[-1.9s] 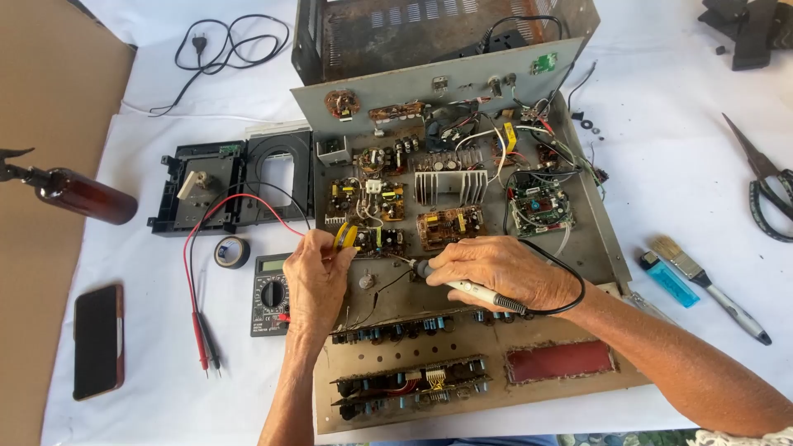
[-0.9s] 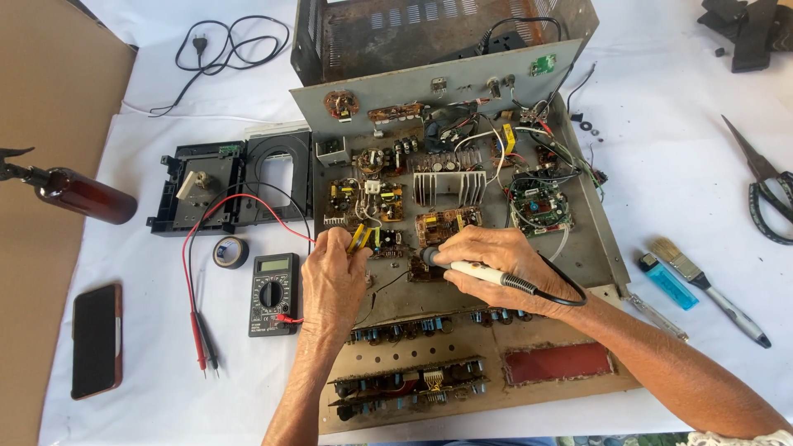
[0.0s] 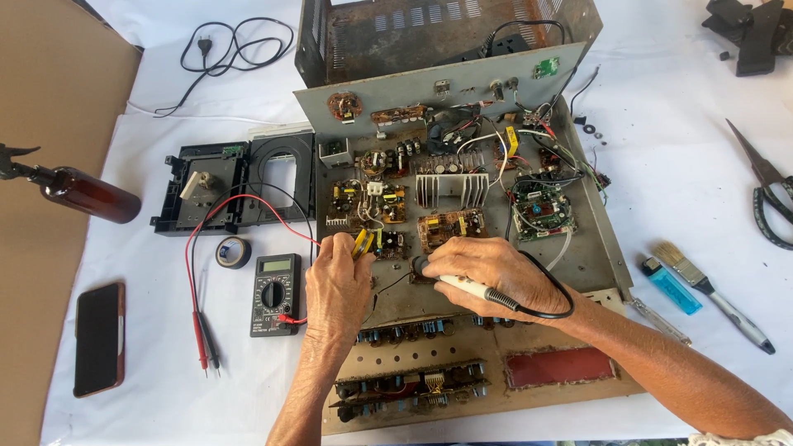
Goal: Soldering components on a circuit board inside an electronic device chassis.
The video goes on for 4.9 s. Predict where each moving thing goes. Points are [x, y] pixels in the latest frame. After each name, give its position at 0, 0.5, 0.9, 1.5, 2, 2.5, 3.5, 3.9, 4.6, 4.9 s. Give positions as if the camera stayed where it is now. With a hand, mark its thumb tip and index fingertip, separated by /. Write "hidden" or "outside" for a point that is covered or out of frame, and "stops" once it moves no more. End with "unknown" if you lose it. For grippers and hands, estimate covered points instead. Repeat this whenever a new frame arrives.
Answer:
yellow solder wire spool: [363, 243] [364, 245] [362, 249] [357, 250] [345, 253] [343, 262] [331, 260] [347, 265] [360, 269] [364, 266]
left hand: [370, 255]/[352, 255] [371, 258]/[354, 256] [368, 261]/[353, 263] [357, 261]/[347, 264] [344, 262]/[335, 258] [337, 268]/[335, 252] [327, 269]/[326, 253] [344, 274]/[340, 259] [356, 279]/[355, 268] [359, 276]/[358, 266]
right hand: [437, 281]/[424, 277] [438, 282]/[424, 279] [443, 288]/[432, 287] [441, 291]/[434, 295] [443, 292]/[436, 295] [444, 291]/[437, 295] [446, 294]/[440, 297] [448, 294]/[440, 296] [452, 299]/[463, 313] [448, 282]/[440, 285]

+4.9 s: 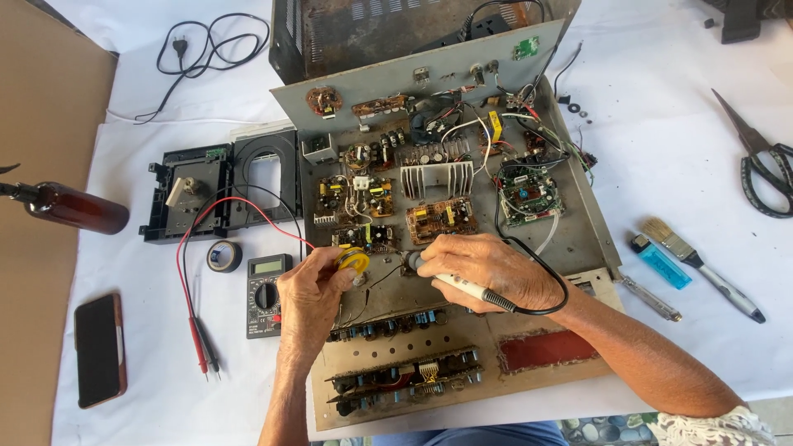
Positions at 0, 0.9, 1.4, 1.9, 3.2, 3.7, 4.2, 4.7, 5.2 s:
white and gray soldering iron: [447, 278] [444, 280] [444, 280] [443, 283] [447, 284] [446, 278] [526, 207] [534, 205] [498, 211]
yellow solder wire spool: [353, 260] [353, 267] [353, 263] [353, 267] [345, 274] [347, 276] [340, 270] [367, 261] [398, 227]
left hand: [348, 271]/[347, 261] [351, 276]/[348, 267] [350, 273]/[348, 264] [355, 277]/[349, 267] [345, 277]/[340, 271] [347, 281]/[340, 273] [342, 279]/[334, 271] [367, 273]/[357, 257] [399, 238]/[387, 228]
right hand: [437, 271]/[428, 275] [436, 277]/[422, 276] [436, 279]/[424, 276] [431, 289]/[428, 290] [433, 284]/[425, 285] [435, 278]/[425, 278] [494, 219]/[497, 195] [504, 218]/[505, 192] [469, 214]/[468, 206]

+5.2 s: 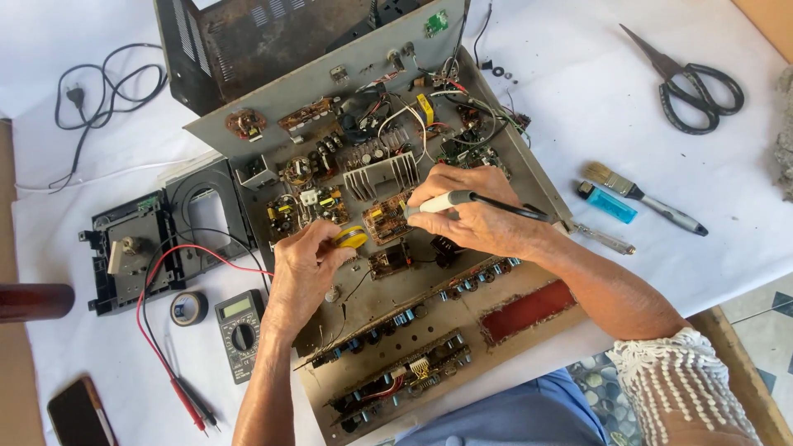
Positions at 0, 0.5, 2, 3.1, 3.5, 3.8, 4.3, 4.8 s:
left hand: [354, 249]/[340, 242] [360, 249]/[349, 241] [363, 239]/[357, 227] stops
right hand: [412, 213]/[409, 205] [408, 212]/[420, 216] [413, 209]/[419, 219] [412, 215]/[419, 222] [415, 212]/[419, 222] [415, 213]/[421, 220] [414, 210]/[425, 220] [413, 213]/[428, 221]

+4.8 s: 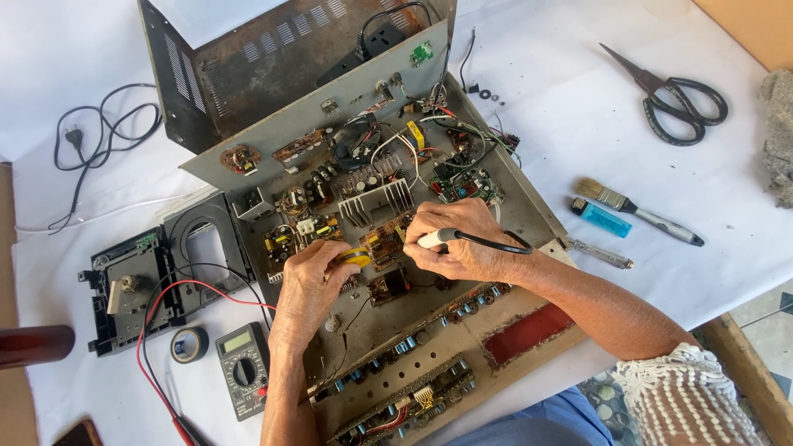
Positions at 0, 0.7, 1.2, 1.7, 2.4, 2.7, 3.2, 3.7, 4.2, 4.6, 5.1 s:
white and gray soldering iron: [430, 239] [464, 278] [476, 360] [465, 369] [462, 395] [460, 385] [446, 373] [472, 369] [496, 326] [496, 330] [535, 328]
yellow solder wire spool: [354, 258] [328, 311] [355, 379] [412, 379] [387, 395] [386, 394] [371, 377] [388, 377] [210, 393] [192, 385] [197, 379]
left hand: [361, 265]/[352, 252] [324, 328]/[326, 305] [352, 407]/[352, 369] [435, 385]/[417, 350] [424, 398]/[407, 381] [415, 398]/[394, 383] [406, 374]/[401, 315] [429, 390]/[413, 327] [239, 381]/[202, 372] [208, 374]/[191, 371] [218, 364]/[174, 378]
right hand: [406, 240]/[421, 248] [441, 279]/[411, 269] [405, 374]/[403, 358] [413, 353]/[418, 361] [409, 383]/[400, 377] [403, 387]/[385, 375] [394, 370]/[375, 343] [409, 360]/[421, 349] [425, 328]/[421, 315] [425, 324]/[415, 312] [451, 308]/[453, 305]

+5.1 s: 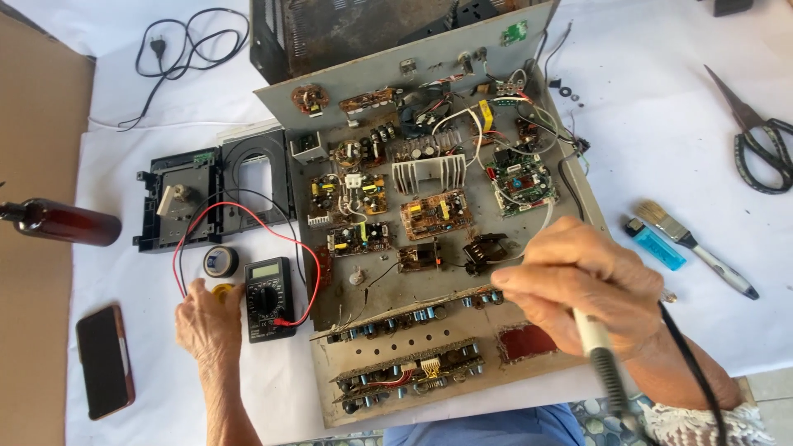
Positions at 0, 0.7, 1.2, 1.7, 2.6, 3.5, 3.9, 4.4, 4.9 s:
white and gray soldering iron: [585, 317] [574, 204] [538, 179] [512, 174] [520, 151] [531, 151] [530, 158] [513, 168] [497, 180]
left hand: [243, 287]/[202, 288] [415, 185]/[417, 136] [404, 182]/[416, 150] [406, 185]/[415, 153] [402, 184]/[406, 160] [406, 184]/[412, 157] [401, 187]/[414, 154] [405, 188]/[414, 158] [410, 187]/[417, 160]
right hand: [499, 279]/[504, 275] [562, 184]/[521, 184] [492, 186]/[499, 162] [482, 177]/[482, 163] [494, 151]/[495, 149] [510, 154]/[506, 158] [503, 158]/[500, 161] [489, 165]/[486, 168] [473, 181]/[475, 183]

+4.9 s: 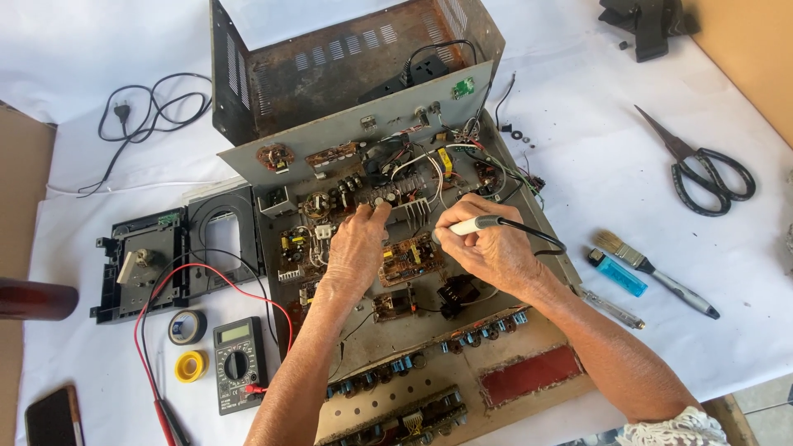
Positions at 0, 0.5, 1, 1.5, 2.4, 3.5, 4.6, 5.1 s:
white and gray soldering iron: [461, 228] [453, 231] [453, 233] [444, 231] [444, 234] [444, 243] [440, 258] [435, 272]
right hand: [438, 230]/[440, 233] [432, 234]/[434, 234] [433, 234]/[427, 229] [429, 244]/[425, 235] [420, 246]/[423, 232] [430, 252]/[423, 247] [423, 266]/[417, 257] [416, 268]/[419, 265]

